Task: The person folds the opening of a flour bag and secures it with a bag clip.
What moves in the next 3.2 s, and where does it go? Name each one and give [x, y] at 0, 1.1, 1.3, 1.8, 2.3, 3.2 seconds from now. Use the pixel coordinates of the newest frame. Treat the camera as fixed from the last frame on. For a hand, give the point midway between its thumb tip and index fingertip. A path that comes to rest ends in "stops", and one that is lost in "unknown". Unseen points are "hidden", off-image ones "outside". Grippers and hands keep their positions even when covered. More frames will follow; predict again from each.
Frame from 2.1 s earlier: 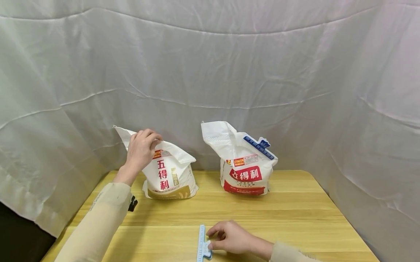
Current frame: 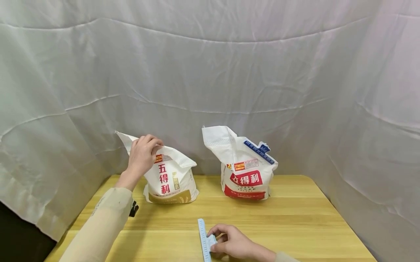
light blue bag clip: [206, 242] [213, 207] [213, 200] [212, 185] [207, 173] [194, 157]
right hand: [210, 241] [217, 202] [219, 195] [219, 179] [213, 169] [201, 154]

